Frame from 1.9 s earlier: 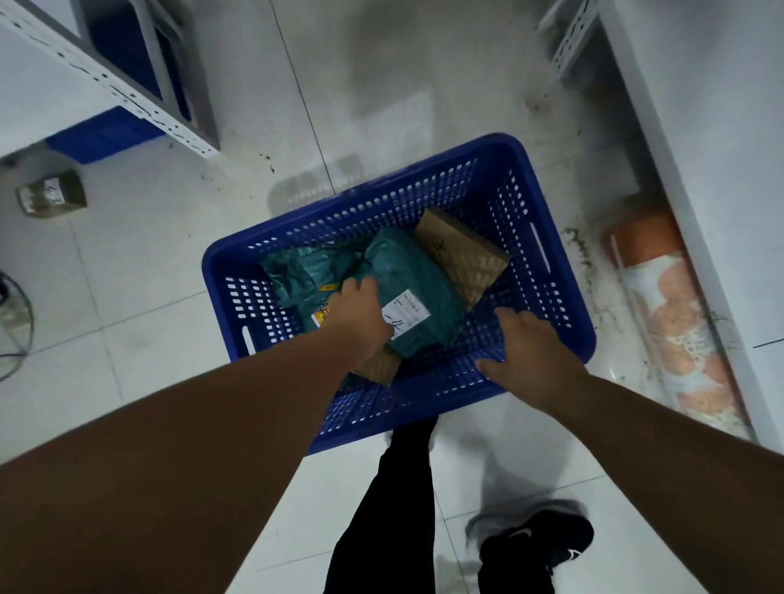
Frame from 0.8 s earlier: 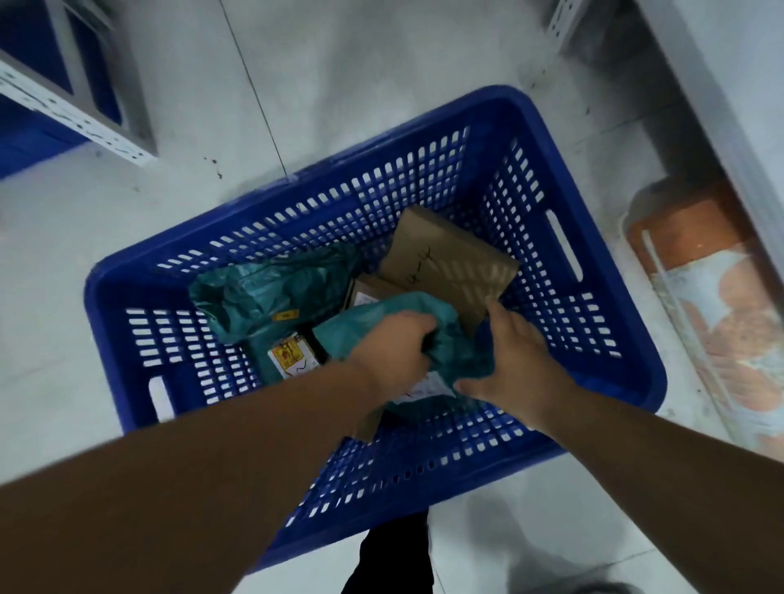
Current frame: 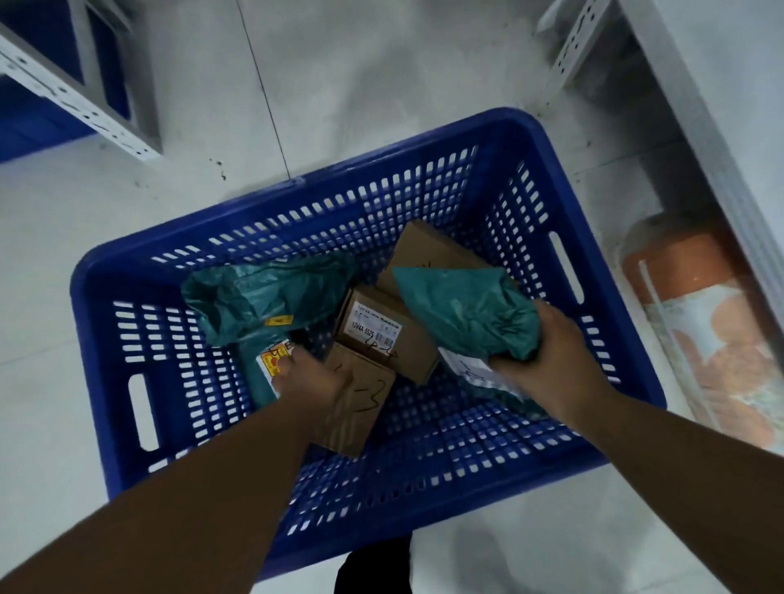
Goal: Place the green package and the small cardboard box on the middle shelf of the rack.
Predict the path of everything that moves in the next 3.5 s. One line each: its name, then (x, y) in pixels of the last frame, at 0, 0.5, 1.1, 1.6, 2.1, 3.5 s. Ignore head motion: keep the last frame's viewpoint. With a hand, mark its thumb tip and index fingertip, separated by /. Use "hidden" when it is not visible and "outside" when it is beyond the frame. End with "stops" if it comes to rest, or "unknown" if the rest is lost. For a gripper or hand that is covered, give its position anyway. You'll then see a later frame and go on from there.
large green package marked 3-4: (475, 328) (494, 319) (577, 240) hidden hidden hidden
small cardboard box marked 4-3: (354, 399) (363, 395) (362, 345) hidden hidden hidden
left hand: (351, 373)/(305, 360) (345, 430)/(323, 397) (350, 387)/(323, 344) unknown
right hand: (480, 365)/(499, 320) (485, 327)/(511, 286) (567, 206)/(596, 175) unknown

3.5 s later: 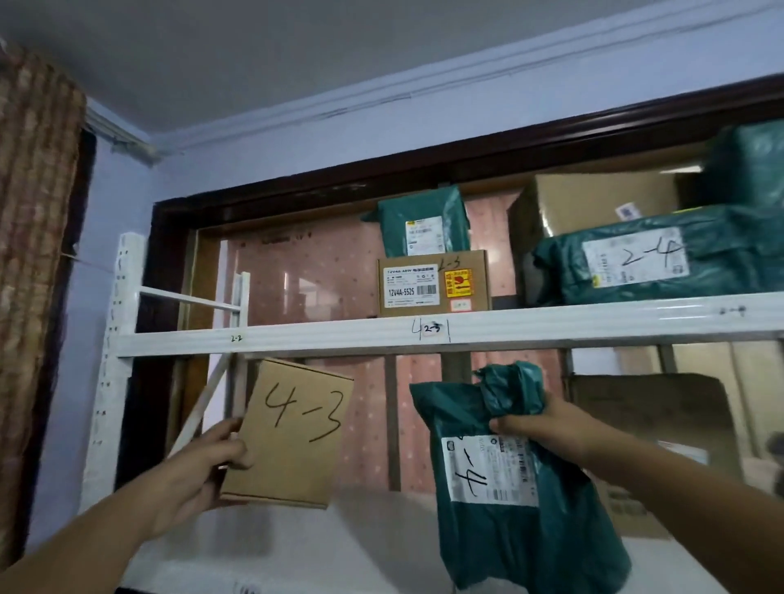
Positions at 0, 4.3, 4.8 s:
large green package marked 3-4: (508, 484) hidden outside
small cardboard box marked 4-3: (289, 432) outside outside
left hand: (253, 465)/(267, 423) outside outside

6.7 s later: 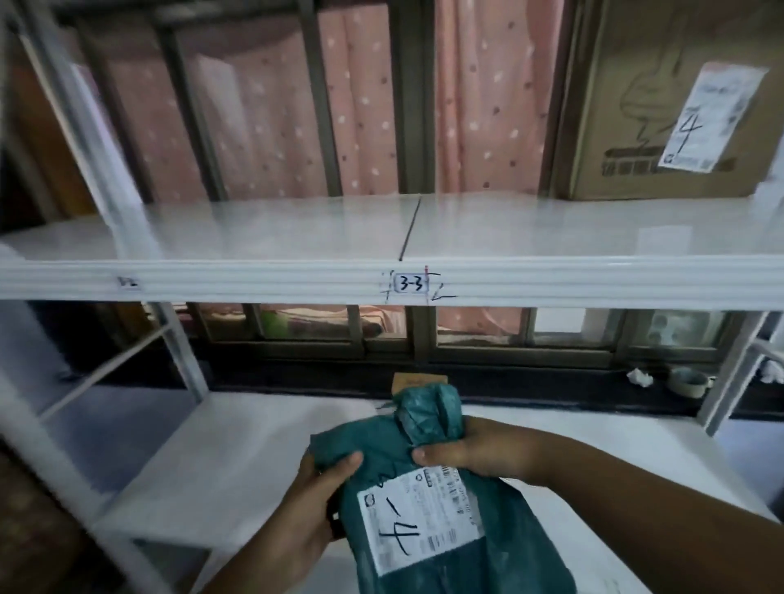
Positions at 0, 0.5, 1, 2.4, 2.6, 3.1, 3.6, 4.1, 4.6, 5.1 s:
large green package marked 3-4: (435, 502) (223, 473) (80, 203) (653, 139) (744, 104) outside outside outside (752, 118) (718, 147)
left hand: (379, 458)/(359, 437) (68, 453)/(94, 442) outside (601, 139)/(550, 150) (737, 93)/(658, 126) outside/(777, 115) (782, 114)/(779, 88) outside/(753, 52) (689, 64)/(674, 94) (657, 97)/(634, 129)
right hand: (416, 454)/(404, 444) (199, 419)/(225, 373) (180, 83)/(246, 127) outside/(766, 24) outside outside outside outside outside outside

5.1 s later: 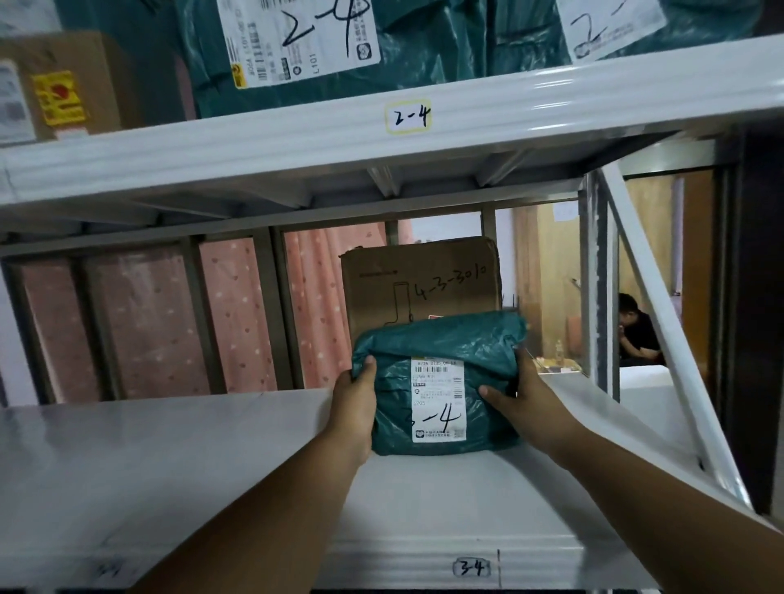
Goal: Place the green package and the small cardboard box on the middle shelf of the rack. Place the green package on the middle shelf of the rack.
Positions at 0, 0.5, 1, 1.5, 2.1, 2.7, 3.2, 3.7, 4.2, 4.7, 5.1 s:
large green package marked 3-4: (439, 383) (401, 392) stops
left hand: (372, 354)/(377, 367) (334, 328)/(335, 355) (209, 441)/(186, 414) outside outside unknown
right hand: (476, 391)/(496, 346) (488, 362)/(544, 322) (316, 405)/(357, 346) outside/(54, 413) outside outside outside unknown

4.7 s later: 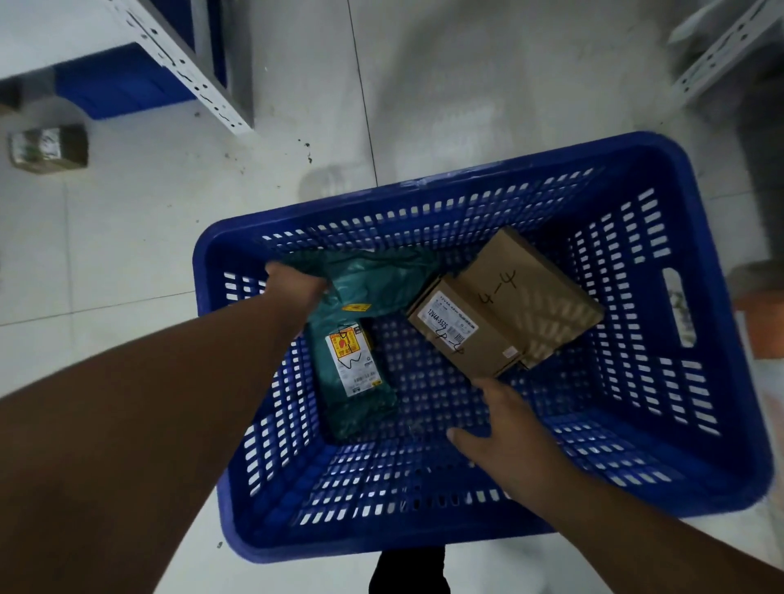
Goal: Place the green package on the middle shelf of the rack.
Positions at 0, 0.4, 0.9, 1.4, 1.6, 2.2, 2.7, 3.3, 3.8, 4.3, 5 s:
green package marked 3-2 with yellow sticker: (361, 280) (396, 269) hidden hidden hidden hidden hidden hidden hidden hidden hidden
left hand: (331, 292)/(285, 277) (357, 289)/(350, 289) (399, 219)/(403, 199) unknown
right hand: (446, 424)/(472, 371) (474, 430)/(502, 378) (605, 450)/(640, 371) unknown

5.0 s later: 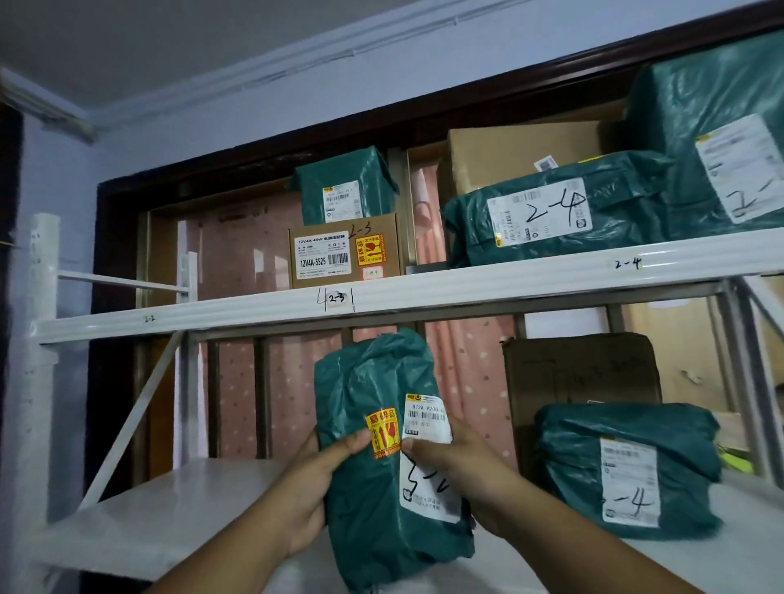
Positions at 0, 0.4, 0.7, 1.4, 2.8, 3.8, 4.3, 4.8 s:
green package marked 3-2 with yellow sticker: (390, 459) (371, 440) (346, 410) (354, 423) (297, 420) (252, 423) (237, 444) (223, 459)
left hand: (374, 441)/(369, 423) (361, 429)/(351, 404) (341, 409)/(329, 388) (338, 419)/(332, 395) (267, 410)/(266, 396) (232, 415)/(240, 412) (222, 454)/(223, 453) (217, 474)/(204, 443)
right hand: (402, 449)/(403, 430) (436, 441)/(437, 428) (414, 415)/(419, 396) (400, 432)/(402, 425) (329, 437)/(327, 424) (274, 415)/(264, 417) (240, 433)/(241, 429) (233, 466)/(251, 427)

